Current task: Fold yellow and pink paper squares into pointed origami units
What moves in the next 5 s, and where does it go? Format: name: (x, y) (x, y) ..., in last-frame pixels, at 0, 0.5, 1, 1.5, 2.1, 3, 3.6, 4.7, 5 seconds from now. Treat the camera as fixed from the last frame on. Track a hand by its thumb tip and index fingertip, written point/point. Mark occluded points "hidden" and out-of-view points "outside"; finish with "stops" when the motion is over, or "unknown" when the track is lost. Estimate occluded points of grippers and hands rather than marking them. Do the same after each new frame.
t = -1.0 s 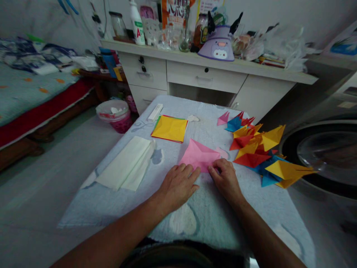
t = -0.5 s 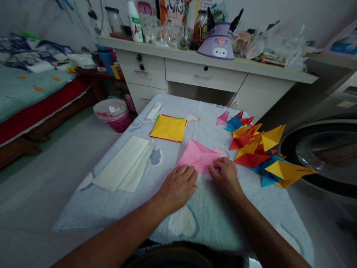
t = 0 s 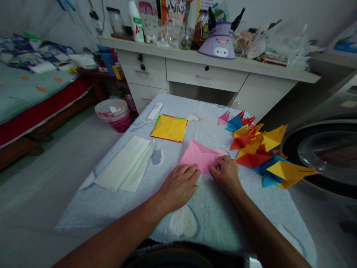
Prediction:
left hand: (198, 186)/(201, 173) (198, 186)/(201, 173) (197, 187)/(201, 174) (197, 186)/(201, 175) (197, 186)/(201, 174) (197, 186)/(201, 174) (190, 186)/(194, 176) (180, 183)/(180, 180) (179, 182)/(178, 181)
right hand: (211, 166)/(214, 170) (211, 166)/(213, 170) (212, 167)/(214, 172) (211, 167)/(213, 171) (211, 166)/(213, 171) (207, 178)/(199, 170) (198, 185)/(194, 171) (206, 189)/(206, 173) (215, 189)/(213, 173)

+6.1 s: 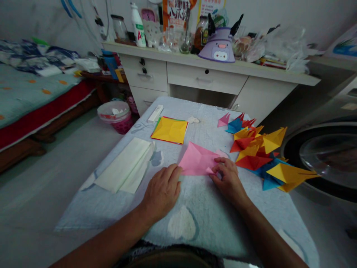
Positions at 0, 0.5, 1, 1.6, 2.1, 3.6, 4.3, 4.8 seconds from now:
left hand: (177, 181)/(183, 170) (193, 180)/(200, 181) (178, 174)/(187, 176) (180, 174)/(181, 176) (177, 175)/(179, 176) (192, 189)/(198, 181) (192, 189)/(197, 180) (191, 189)/(195, 180)
right hand: (212, 173)/(213, 173) (213, 178)/(211, 174) (220, 174)/(217, 172) (209, 183)/(202, 180) (208, 179)/(206, 177) (207, 169)/(212, 175) (208, 169)/(212, 173) (202, 179)/(196, 176)

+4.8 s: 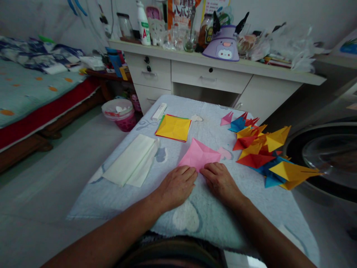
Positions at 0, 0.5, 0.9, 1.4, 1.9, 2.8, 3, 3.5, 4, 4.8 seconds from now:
left hand: (194, 185)/(198, 177) (176, 185)/(178, 176) (184, 184)/(187, 175) (182, 185)/(184, 175) (181, 185)/(184, 175) (187, 183)/(185, 176) (193, 180)/(190, 173) (204, 189)/(207, 173) (205, 189)/(207, 173) (199, 188)/(200, 175)
right hand: (205, 176)/(199, 173) (196, 188)/(193, 172) (190, 191)/(189, 170) (208, 191)/(207, 173) (219, 190)/(217, 174) (212, 165)/(213, 170) (211, 166)/(214, 171) (211, 165)/(214, 171) (212, 166)/(214, 168) (207, 177)/(202, 167)

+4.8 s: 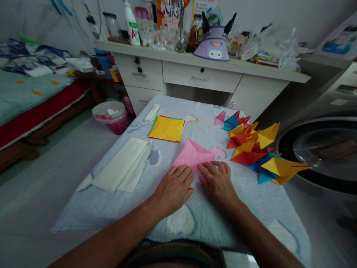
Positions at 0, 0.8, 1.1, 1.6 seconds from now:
left hand: (194, 189)/(195, 175) (193, 190)/(193, 175) (192, 189)/(194, 175) (186, 179)/(191, 171)
right hand: (202, 177)/(197, 167) (204, 191)/(202, 174) (213, 189)/(211, 174) (214, 170)/(213, 164)

